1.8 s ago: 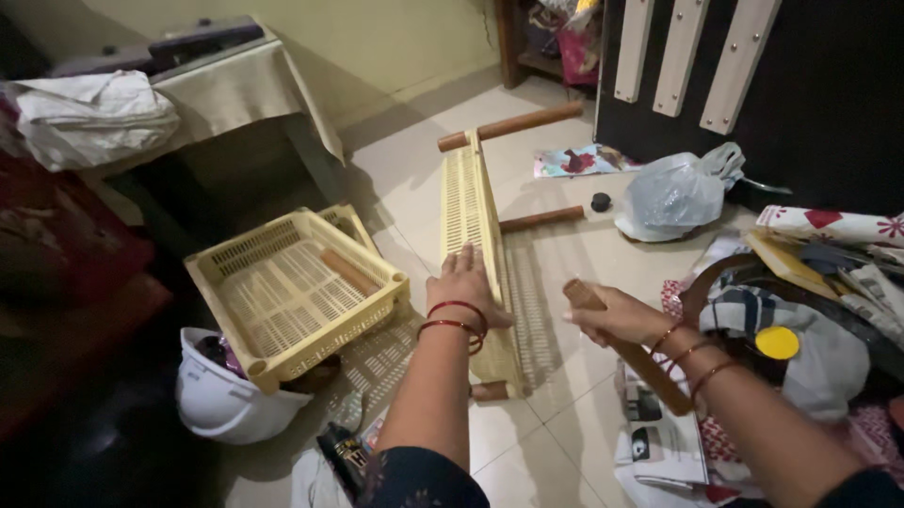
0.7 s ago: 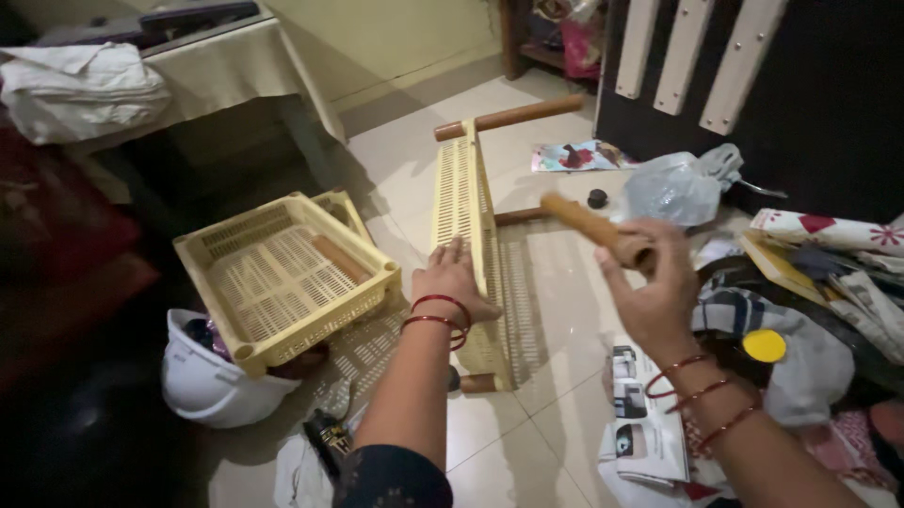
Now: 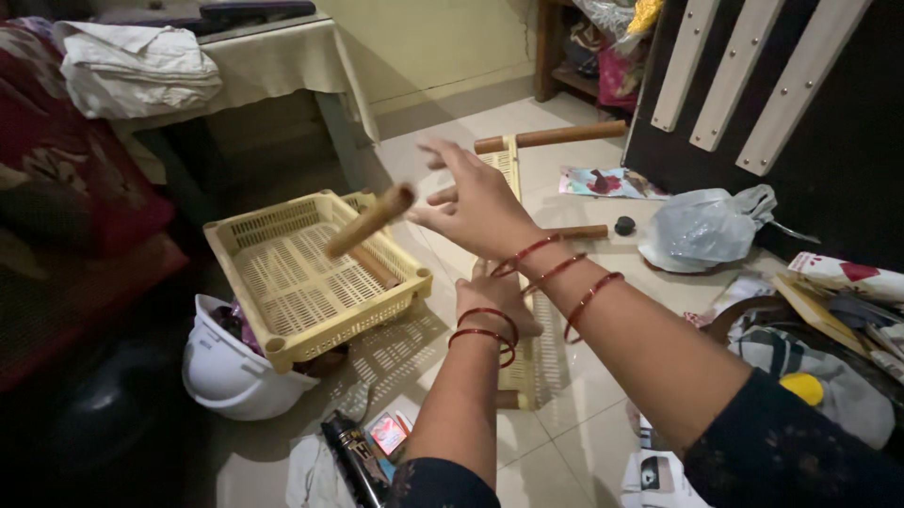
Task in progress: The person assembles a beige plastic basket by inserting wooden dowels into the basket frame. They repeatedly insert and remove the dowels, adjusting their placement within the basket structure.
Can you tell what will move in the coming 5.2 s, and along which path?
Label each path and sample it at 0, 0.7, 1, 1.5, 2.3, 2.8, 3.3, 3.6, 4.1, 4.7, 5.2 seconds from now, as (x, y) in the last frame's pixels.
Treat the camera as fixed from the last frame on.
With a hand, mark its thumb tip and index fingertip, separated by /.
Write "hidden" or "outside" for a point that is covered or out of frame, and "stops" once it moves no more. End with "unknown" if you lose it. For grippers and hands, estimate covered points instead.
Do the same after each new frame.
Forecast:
beige plastic basket with caster wheels: (511, 275) (517, 272) (507, 272) (500, 306) (495, 310) (532, 308) (518, 298) (478, 287) (483, 290) (484, 285) (484, 279)
brown tube dowel: (370, 222) (318, 253) stops
brown tube dowel: (571, 134) (591, 141) (589, 140) (654, 177) (657, 201) (659, 212) (657, 202) (662, 220) (663, 219) (657, 220) (643, 243)
brown tube dowel: (572, 233) (591, 238) (590, 239) (640, 287) (613, 303) (626, 322) stops
left hand: (529, 326)/(509, 262) (551, 309)/(501, 252) (523, 297)/(482, 248) (450, 347)/(465, 279) (465, 295)/(481, 260) (570, 265)/(563, 203) (552, 246)/(545, 205) (561, 244)/(549, 206) (556, 242)/(552, 208) (550, 236)/(550, 209) (548, 237)/(549, 204)
right hand: (419, 213)/(424, 156) (633, 315)/(633, 301) (645, 313)/(644, 299) (640, 322)/(641, 307) (694, 272)/(708, 248) (698, 257)/(716, 231) (628, 219)/(641, 184) (633, 215)/(645, 204) (638, 221)/(642, 208) (617, 226)/(637, 213) (607, 237)/(620, 251)

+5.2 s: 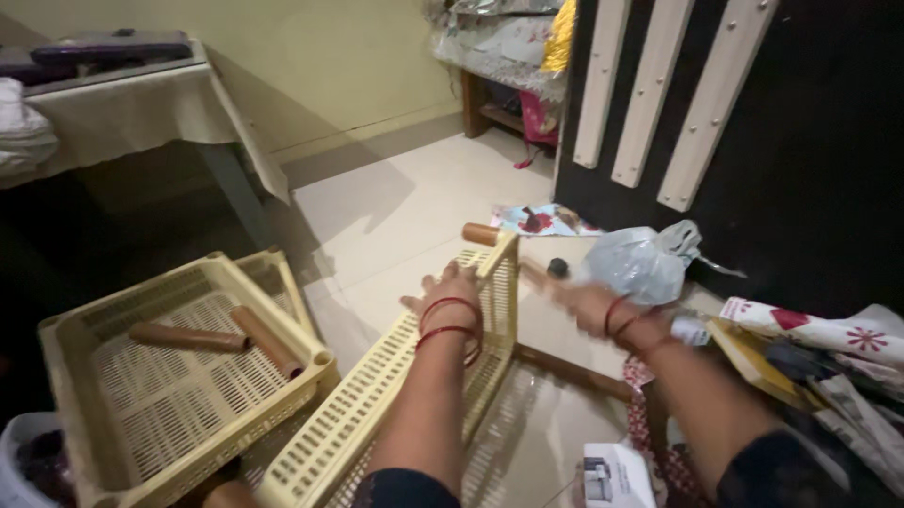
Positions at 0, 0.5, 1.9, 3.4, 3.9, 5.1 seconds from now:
beige plastic basket with caster wheels: (407, 367) (451, 388) (462, 454) (462, 454) (462, 454) (509, 320)
brown tube dowel: (586, 301) (576, 360) (615, 411) (356, 310) (211, 416) (211, 416)
brown tube dowel: (576, 373) (576, 373) (576, 373) (576, 373) (576, 373) (607, 209)
left hand: (476, 311)/(475, 269) (488, 303)/(480, 264) (631, 441)/(617, 399) (373, 332)/(348, 308) (375, 395)/(350, 358) (416, 344)/(414, 269)
right hand: (546, 297)/(564, 307) (566, 378)/(581, 377) (609, 445)/(646, 385) (574, 468)/(562, 429) (561, 477)/(550, 440) (578, 479)/(564, 447)

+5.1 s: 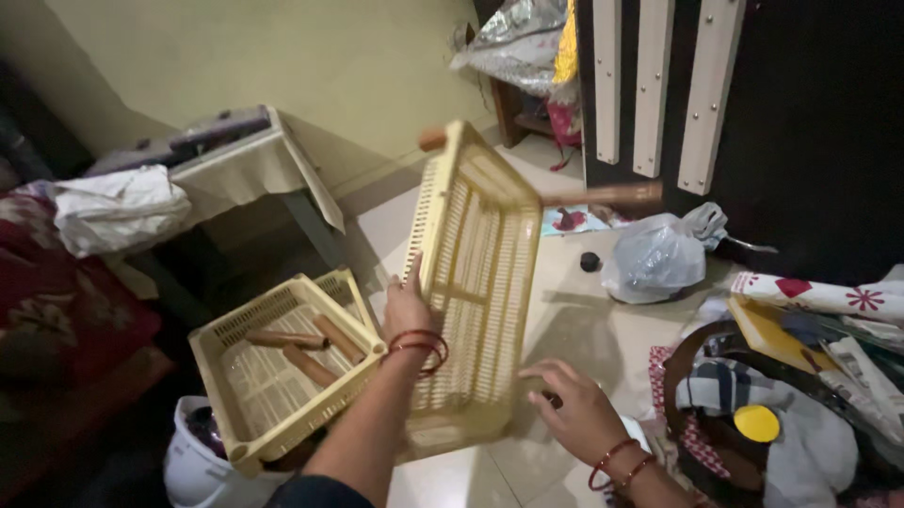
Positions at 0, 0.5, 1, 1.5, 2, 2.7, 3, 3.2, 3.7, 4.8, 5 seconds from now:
beige plastic basket with caster wheels: (473, 282) (492, 289) (447, 343) (445, 359) (428, 339) (435, 325) (441, 331) (448, 330) (438, 329) (443, 333) (445, 333)
brown tube dowel: (603, 195) (689, 183) (596, 340) (677, 298) (665, 253) (648, 270) (651, 268) (654, 272) (672, 264) (687, 252) (691, 253)
left hand: (424, 311)/(419, 256) (433, 353)/(407, 331) (368, 330)/(348, 328) (384, 344)/(363, 341) (400, 292)/(342, 229) (446, 272)/(441, 215) (443, 257)/(431, 233) (435, 252)/(432, 235) stops
right hand: (535, 396)/(526, 375) (542, 389)/(533, 362) (521, 375)/(514, 337) (490, 246)/(497, 191) (543, 213)/(554, 201) (547, 206)/(552, 207) (550, 210)/(552, 216) (550, 209)/(552, 213) (552, 210)/(559, 201) stops

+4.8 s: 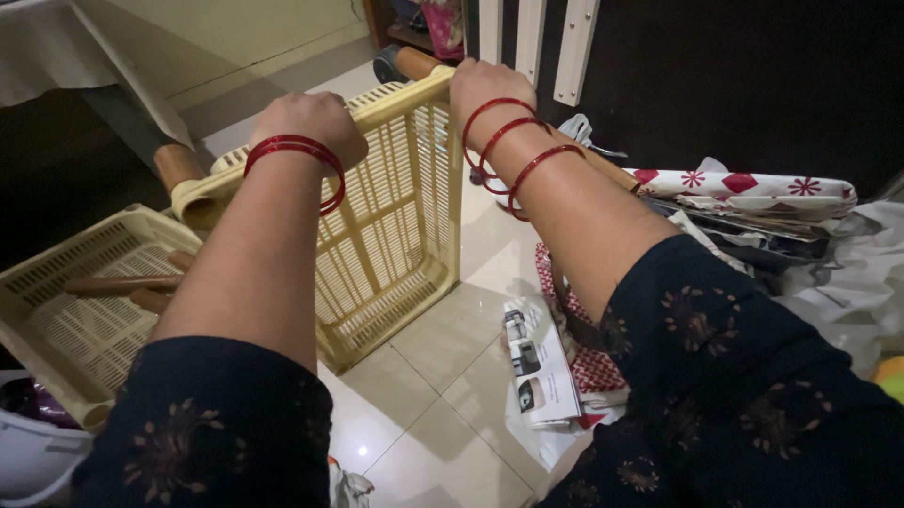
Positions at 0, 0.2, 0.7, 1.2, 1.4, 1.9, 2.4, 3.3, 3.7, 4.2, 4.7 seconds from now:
beige plastic basket with caster wheels: (370, 219) (371, 218) (373, 223) (375, 222) (375, 223) (364, 212) (334, 212) (329, 218) (321, 208) (337, 208) (355, 217)
brown tube dowel: (576, 152) (580, 153) hidden hidden hidden (561, 152) (555, 141) (490, 106) (522, 198) (482, 213) (487, 263)
left hand: (340, 137)/(335, 127) (339, 136)/(335, 125) (341, 133)/(337, 124) (346, 137)/(337, 124) (350, 138)/(338, 125) (346, 122)/(340, 118) (362, 116)/(356, 114) (365, 116)/(356, 115) (353, 109)/(345, 111) (362, 123)/(350, 114) (357, 127)/(350, 83)
right hand: (471, 94)/(475, 83) (473, 97)/(477, 84) (474, 119)/(475, 99) (475, 131)/(480, 114) (470, 135)/(476, 114) (459, 87)/(467, 87) (463, 89)/(470, 92) (466, 131)/(482, 122) (473, 182)/(494, 189) (457, 208)/(469, 191) (467, 276)/(475, 250)

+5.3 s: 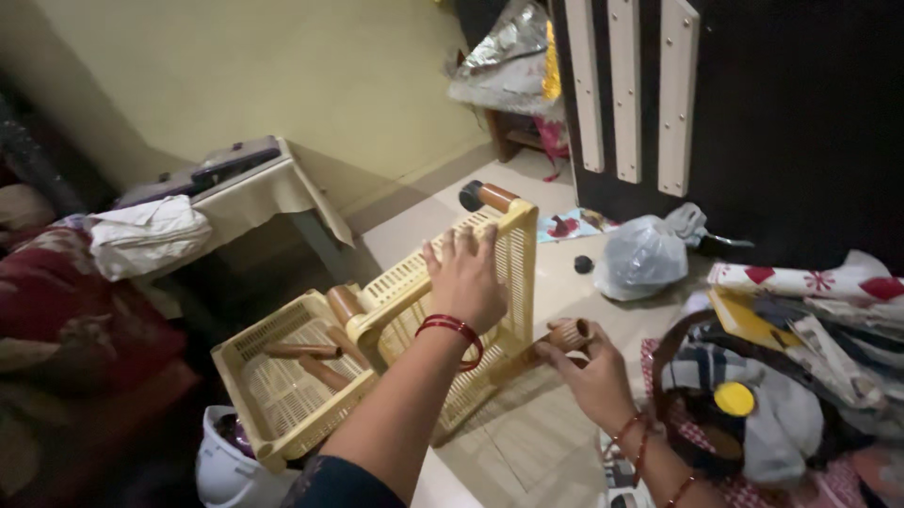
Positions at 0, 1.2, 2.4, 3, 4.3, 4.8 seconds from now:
beige plastic basket with caster wheels: (445, 313) (435, 324) (448, 327) (426, 300) (440, 307) (441, 312)
brown tube dowel: (548, 349) (294, 313) (361, 234) stops
left hand: (484, 278)/(488, 222) (231, 313)/(253, 319) (411, 285)/(412, 283) (480, 256)/(463, 263) (451, 259)/(453, 280) (443, 258)/(447, 275)
right hand: (543, 344)/(553, 324) (421, 275)/(424, 264) (463, 246)/(470, 244) (502, 241)/(502, 232) (481, 232)/(478, 258) (481, 236)/(474, 251)

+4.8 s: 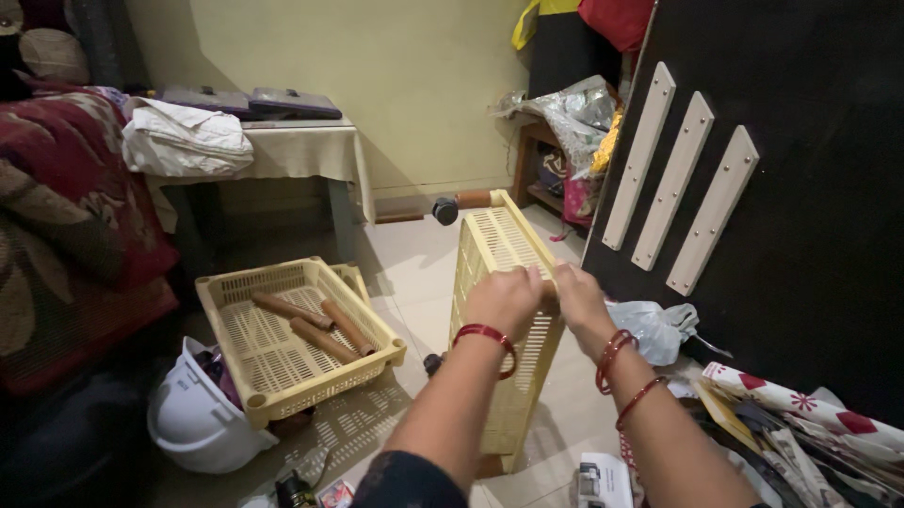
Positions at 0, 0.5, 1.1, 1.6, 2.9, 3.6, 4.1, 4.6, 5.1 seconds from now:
beige plastic basket with caster wheels: (501, 317) (505, 317) (487, 306) (495, 308) (519, 308) (495, 295) (503, 295) stops
left hand: (537, 269)/(523, 286) (520, 297)/(513, 296) (554, 324)/(539, 317) (579, 310)/(572, 304) (590, 275)/(559, 274) (582, 249)/(541, 252) (587, 247)/(549, 247) (587, 252)/(560, 252) (583, 254)/(560, 255)
right hand: (561, 263)/(544, 274) (547, 264)/(532, 289) (553, 267)/(546, 295) (572, 268)/(576, 294) (614, 325)/(639, 307) (616, 304)/(625, 296) (620, 296)/(631, 292) (604, 270)/(633, 293) (599, 268)/(602, 271)

